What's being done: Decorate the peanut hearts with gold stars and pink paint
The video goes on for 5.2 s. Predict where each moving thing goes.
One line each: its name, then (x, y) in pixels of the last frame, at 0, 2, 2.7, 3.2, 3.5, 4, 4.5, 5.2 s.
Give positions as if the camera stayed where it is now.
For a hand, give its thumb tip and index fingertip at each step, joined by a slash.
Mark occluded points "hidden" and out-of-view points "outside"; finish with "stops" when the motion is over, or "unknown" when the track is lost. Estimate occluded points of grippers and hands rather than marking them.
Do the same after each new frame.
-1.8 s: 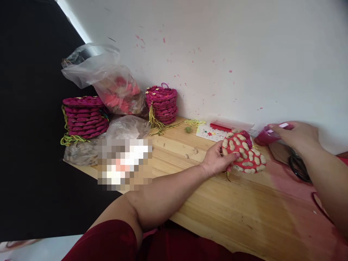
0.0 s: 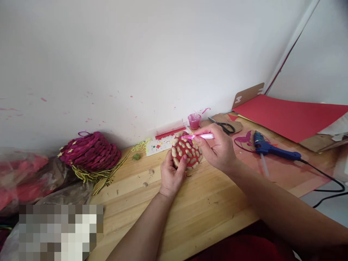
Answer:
white and pink paintbrush: (197, 136) (201, 135) (200, 136) (202, 135) (203, 135) (206, 133) (201, 137) (203, 137)
left hand: (186, 155)/(183, 150) (188, 157)/(184, 148) (188, 156)/(185, 152) (187, 157)/(184, 153) (188, 157)/(185, 152) (190, 155)/(185, 156) (191, 156)/(186, 163) (188, 155)/(184, 162)
right hand: (196, 136)/(196, 136) (196, 138)/(200, 134) (200, 134)/(201, 135) (201, 133)/(202, 135) (202, 132)/(203, 134) (204, 130)/(206, 133) (200, 136)/(202, 138) (202, 135)/(204, 137)

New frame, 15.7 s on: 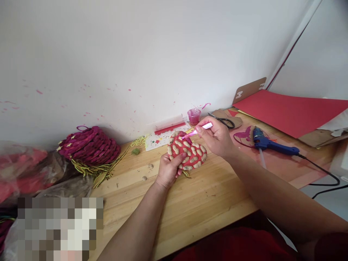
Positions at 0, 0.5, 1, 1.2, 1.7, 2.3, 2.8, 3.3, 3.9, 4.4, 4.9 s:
white and pink paintbrush: (197, 130) (198, 132) (199, 129) (210, 110) (196, 108) (195, 110) (199, 106) (200, 126) (203, 128) stops
left hand: (188, 153)/(180, 163) (190, 153)/(183, 161) (189, 152)/(182, 161) (185, 148)/(178, 157) (184, 147)/(180, 155) (185, 147)/(180, 156) (186, 147)/(181, 156) (188, 154)/(180, 163) (192, 159)/(181, 167) (191, 159)/(181, 164) (191, 159)/(184, 161)
right hand: (197, 127)/(199, 129) (196, 129)/(197, 131) (199, 126)/(200, 128) (209, 105)/(210, 107) (190, 110)/(195, 110) (191, 112)/(195, 112) (197, 105)/(200, 107) (201, 119)/(203, 123) (204, 120)/(204, 123) stops

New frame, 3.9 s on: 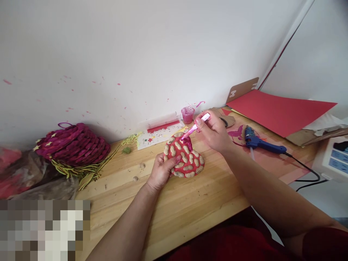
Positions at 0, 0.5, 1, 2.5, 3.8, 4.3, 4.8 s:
white and pink paintbrush: (196, 127) (196, 126) (197, 127) (193, 133) (188, 138) stops
left hand: (184, 158)/(173, 166) (183, 158)/(174, 163) (183, 158)/(177, 161) (184, 157)/(182, 157) stops
right hand: (197, 119)/(198, 122) (198, 118)/(199, 123) (198, 117)/(200, 123) (190, 128)/(194, 131) (185, 138)/(187, 140) stops

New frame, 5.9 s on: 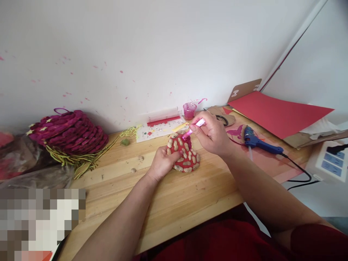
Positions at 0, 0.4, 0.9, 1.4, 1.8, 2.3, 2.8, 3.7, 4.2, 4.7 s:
red heart covered with peanuts: (183, 153) (184, 152) (184, 151) (183, 149) (182, 148) stops
white and pink paintbrush: (194, 128) (199, 121) (200, 120) (201, 118) (199, 119) (197, 121) (202, 119) (204, 118) (200, 122) (202, 123)
right hand: (190, 126)/(192, 127) (199, 115)/(201, 119) (200, 113)/(201, 117) (203, 112)/(202, 116) (201, 113)/(201, 117) (200, 117)/(199, 119) (201, 118)/(202, 118) (204, 117)/(203, 117) (201, 121)/(202, 122) (202, 123)/(202, 124)

